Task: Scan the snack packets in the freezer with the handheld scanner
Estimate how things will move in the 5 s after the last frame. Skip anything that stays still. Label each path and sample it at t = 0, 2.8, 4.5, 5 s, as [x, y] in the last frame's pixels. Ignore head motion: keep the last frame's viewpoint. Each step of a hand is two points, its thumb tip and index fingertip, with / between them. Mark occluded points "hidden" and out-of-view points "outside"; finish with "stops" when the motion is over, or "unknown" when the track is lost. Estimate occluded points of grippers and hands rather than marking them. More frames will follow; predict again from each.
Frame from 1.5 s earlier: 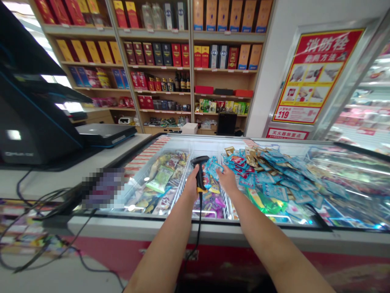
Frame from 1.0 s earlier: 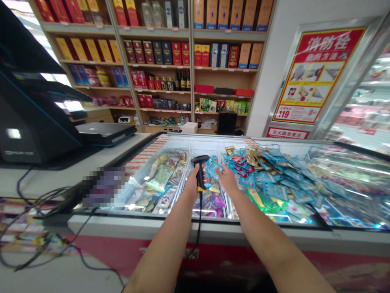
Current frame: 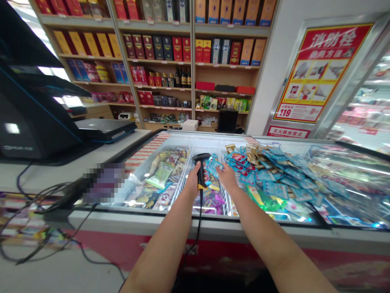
right hand: [217, 167]/[217, 166] [222, 162]/[223, 159] unknown

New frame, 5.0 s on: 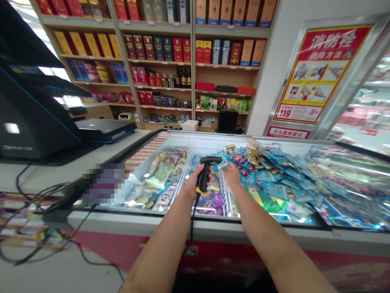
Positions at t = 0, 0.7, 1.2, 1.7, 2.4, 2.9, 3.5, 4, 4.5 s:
black and yellow handheld barcode scanner: [205, 173] [198, 168] [200, 171] [201, 173] [202, 173] [202, 173] [202, 171] [207, 171] [213, 171]
blue and red snack packet: [221, 162] [222, 155] [233, 151] [234, 158] [235, 157] [236, 156] [234, 155] hidden hidden
left hand: [204, 165]/[211, 170] [195, 163]/[202, 166] [199, 165]/[205, 169] stops
right hand: [221, 167]/[222, 162] [228, 160]/[228, 159] [240, 157]/[235, 154] [239, 157]/[235, 154] [234, 157]/[235, 155] [235, 158]/[235, 156] [232, 159]/[233, 156] [232, 160]/[233, 156] [233, 162]/[226, 162]

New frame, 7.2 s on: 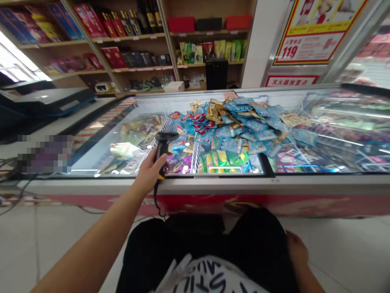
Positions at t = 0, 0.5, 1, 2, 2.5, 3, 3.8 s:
black and yellow handheld barcode scanner: [163, 150] [187, 133] [216, 113] [209, 121] [207, 126] [203, 132] [203, 135]
right hand: [288, 231]/[285, 229] [254, 212]/[243, 196] [211, 116]/[208, 116] [204, 115]/[205, 120] [202, 120]/[202, 123] [196, 126]/[195, 127] [196, 128]/[199, 135]

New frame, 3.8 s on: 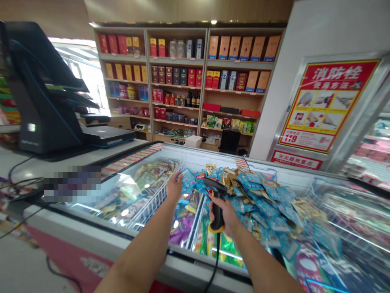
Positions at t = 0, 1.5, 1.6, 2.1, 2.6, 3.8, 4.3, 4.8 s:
black and yellow handheld barcode scanner: [217, 204] [210, 193] [210, 193] [210, 197] [210, 197] [210, 196] [222, 191] [221, 192]
blue and red snack packet: [188, 178] [196, 178] [196, 179] [197, 178] [198, 180] [197, 180] [169, 178] [160, 181]
left hand: [181, 175]/[180, 173] [193, 179]/[188, 173] [195, 180]/[191, 174] [195, 182]/[191, 177] [197, 182]/[193, 177] [193, 182]/[190, 177] [178, 181]/[166, 173] [183, 182]/[170, 171]
right hand: [213, 196]/[213, 203] [206, 189]/[208, 190] [207, 189]/[209, 190] [205, 190]/[207, 193] [205, 190]/[207, 194] [206, 190]/[207, 196] [219, 185]/[220, 191] [218, 185]/[219, 191]

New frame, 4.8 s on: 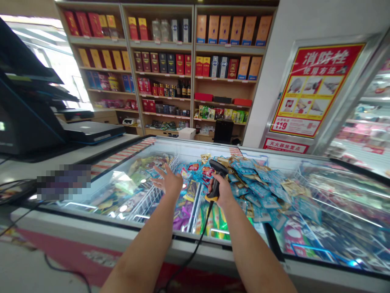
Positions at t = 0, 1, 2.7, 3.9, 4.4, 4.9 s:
blue and red snack packet: hidden [187, 172] [183, 164] [184, 166] [154, 176] hidden
left hand: [178, 173]/[165, 164] [195, 179]/[190, 171] [180, 170]/[179, 168] [179, 171]/[178, 168] [160, 173]/[153, 169] unknown
right hand: [213, 174]/[214, 179] [210, 174]/[212, 180] [206, 176]/[208, 182] stops

